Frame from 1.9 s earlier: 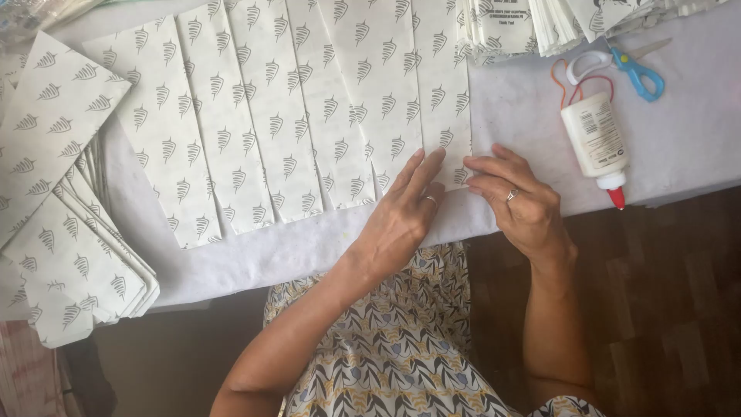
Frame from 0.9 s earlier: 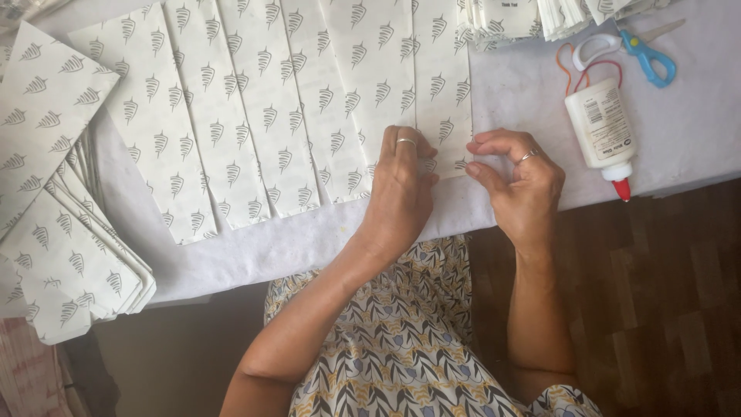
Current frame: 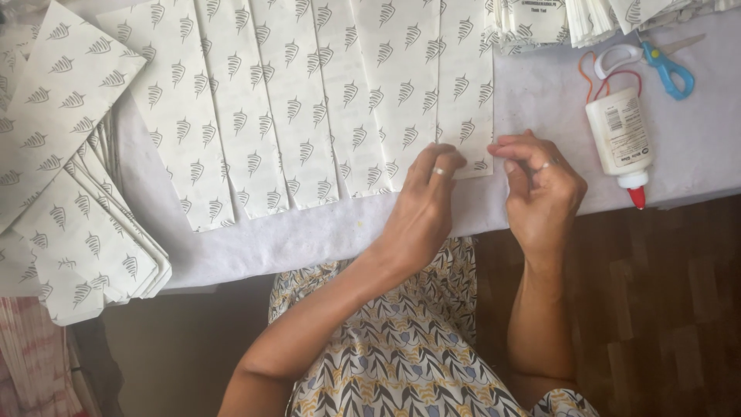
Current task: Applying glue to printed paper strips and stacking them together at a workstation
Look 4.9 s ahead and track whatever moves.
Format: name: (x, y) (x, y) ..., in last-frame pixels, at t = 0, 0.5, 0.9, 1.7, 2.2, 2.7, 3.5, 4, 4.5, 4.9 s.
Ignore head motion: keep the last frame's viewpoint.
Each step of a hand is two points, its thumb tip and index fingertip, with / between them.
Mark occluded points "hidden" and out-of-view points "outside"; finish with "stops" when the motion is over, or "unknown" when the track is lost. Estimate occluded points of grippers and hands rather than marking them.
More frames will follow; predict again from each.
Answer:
left hand: (442, 181)/(458, 162) (396, 194)/(404, 181) (397, 191)/(397, 191) (395, 181)/(396, 182) (393, 179)/(397, 174) (400, 174)/(403, 168) (388, 192)/(411, 176) (341, 200)/(347, 191) (347, 196)/(345, 200) (352, 190)/(348, 190)
right hand: (502, 154)/(496, 153) (427, 187)/(427, 175) (434, 185)/(432, 183) (425, 172)/(438, 176) (422, 172)/(437, 167) (427, 169)/(437, 162) (436, 166)/(434, 161) (380, 195)/(372, 183) (383, 191)/(383, 192) (380, 185)/(389, 188)

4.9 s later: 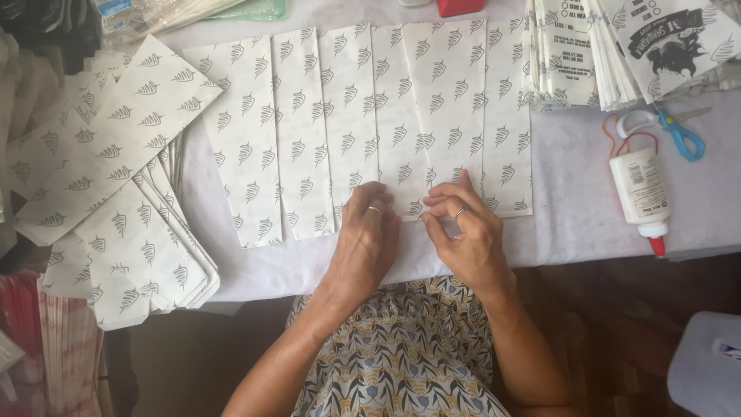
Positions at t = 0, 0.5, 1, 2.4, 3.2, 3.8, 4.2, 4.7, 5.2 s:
left hand: (392, 217)/(387, 217) (386, 214)/(389, 205) (390, 218)/(392, 207) (333, 225)/(333, 225) (333, 225)/(324, 217) (330, 227)/(329, 213) (325, 231)/(335, 220) (280, 241)/(281, 235) (280, 232)/(281, 231)
right hand: (420, 214)/(429, 217) (420, 211)/(418, 203) (399, 218)/(415, 202) (370, 222)/(369, 220) (360, 215)/(361, 205) (369, 216)/(363, 212) (369, 216)/(364, 209) (308, 240)/(307, 231) (315, 228)/(318, 231)

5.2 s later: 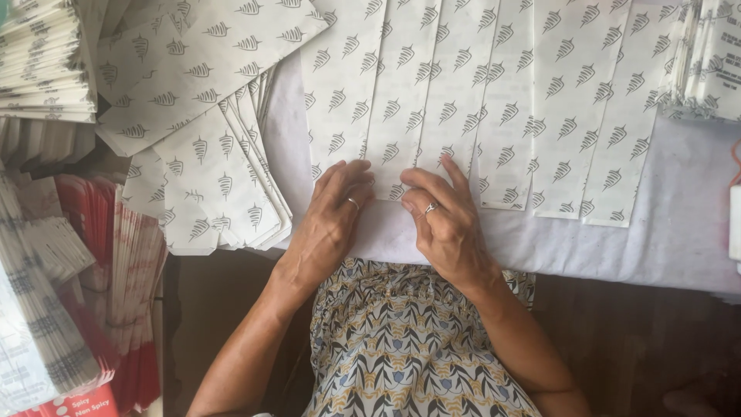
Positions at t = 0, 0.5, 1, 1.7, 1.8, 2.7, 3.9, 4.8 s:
left hand: (367, 195)/(366, 194) (370, 197)/(365, 193) (382, 192)/(362, 180) (357, 199)/(366, 184) (327, 193)/(334, 178) (318, 187)/(316, 186) (313, 183)/(290, 153) (313, 184)/(295, 155)
right hand: (402, 198)/(404, 201) (395, 195)/(405, 190) (398, 191)/(399, 186) (405, 192)/(401, 184) (387, 196)/(381, 185) (351, 192)/(357, 196) (351, 190)/(349, 180) (352, 192)/(350, 180)

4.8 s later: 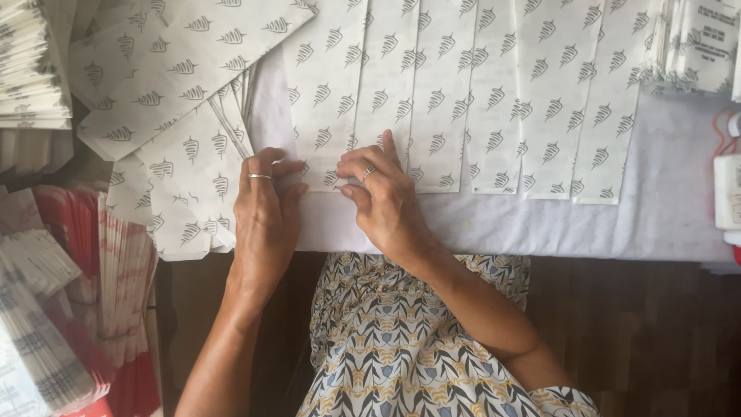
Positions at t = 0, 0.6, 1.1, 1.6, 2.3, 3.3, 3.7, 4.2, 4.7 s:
bunch of leaf-printed paper sleeves: (463, 90) (463, 90) (463, 90) (463, 90) (460, 86) (476, 92) (472, 95) (496, 124) (480, 121)
left hand: (301, 183)/(280, 154) (382, 256)/(379, 225) (317, 241)/(343, 228) (320, 218)/(323, 206) (412, 102)/(361, 66) (475, 129)/(445, 101) (472, 156)/(438, 95) (467, 149)/(447, 98) (456, 167)/(434, 112)
right hand: (342, 188)/(338, 176) (428, 249)/(428, 227) (529, 241)/(514, 244) (626, 202)/(664, 170) (539, 144)/(581, 106) (512, 193)/(537, 67) (557, 165)/(566, 106) (643, 190)/(635, 171) (539, 215)/(633, 154)

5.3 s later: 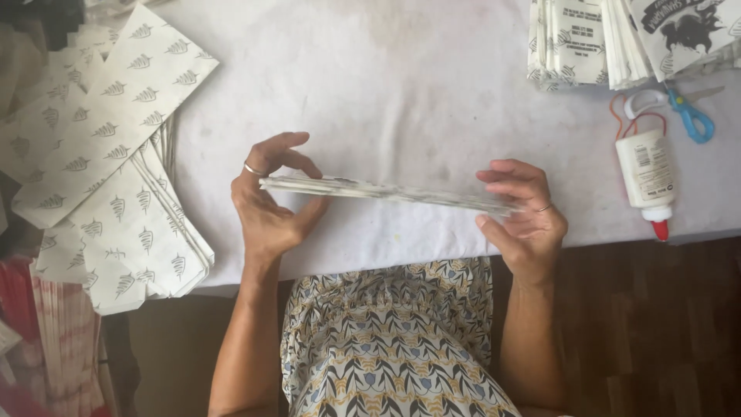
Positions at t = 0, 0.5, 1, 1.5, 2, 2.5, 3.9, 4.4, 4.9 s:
bunch of leaf-printed paper sleeves: (388, 193) (398, 193) (396, 188) (406, 189) (409, 237) (406, 303) hidden hidden hidden
leaf-printed tapered paper sleeve: (118, 110) (118, 110) (118, 110) (118, 110) (118, 110) (118, 110) (118, 110) (122, 116) (331, 74)
left hand: (333, 190)/(301, 138) (343, 194)/(311, 148) (337, 186)/(312, 150) (340, 186)/(327, 157) (429, 277)/(401, 211) (528, 347)/(537, 357) (293, 187)/(286, 204) (160, 199)/(130, 163) (369, 169)/(341, 123)
right hand: (474, 215)/(491, 185) (514, 205)/(519, 197) (494, 220)/(513, 185) (498, 212)/(509, 183) (514, 269)/(532, 249) (520, 353)/(535, 331) unknown

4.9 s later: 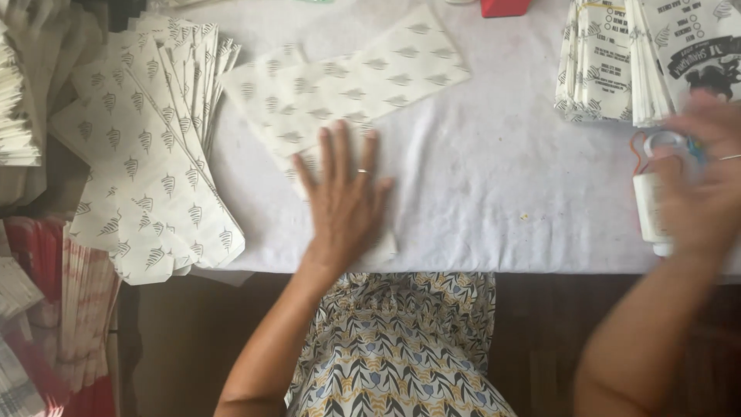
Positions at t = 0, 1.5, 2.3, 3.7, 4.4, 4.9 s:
leaf-printed tapered paper sleeve: (365, 83) (395, 88) stops
leaf-printed tapered paper sleeve: (318, 156) (478, 130) (475, 134) (475, 134) (532, 126) (535, 121)
leaf-printed tapered paper sleeve: (289, 151) (349, 157) (349, 153) (469, 118) stops
left hand: (391, 178)/(370, 130) (457, 241)/(457, 238) (381, 228)/(415, 201) (455, 221)/(453, 220) (450, 217)/(465, 200) (377, 183)/(404, 156)
right hand: (624, 154)/(625, 134) (477, 241)/(479, 239) (471, 243)/(468, 222) (473, 221)/(479, 220) (512, 218)/(517, 199) (482, 219)/(481, 201)

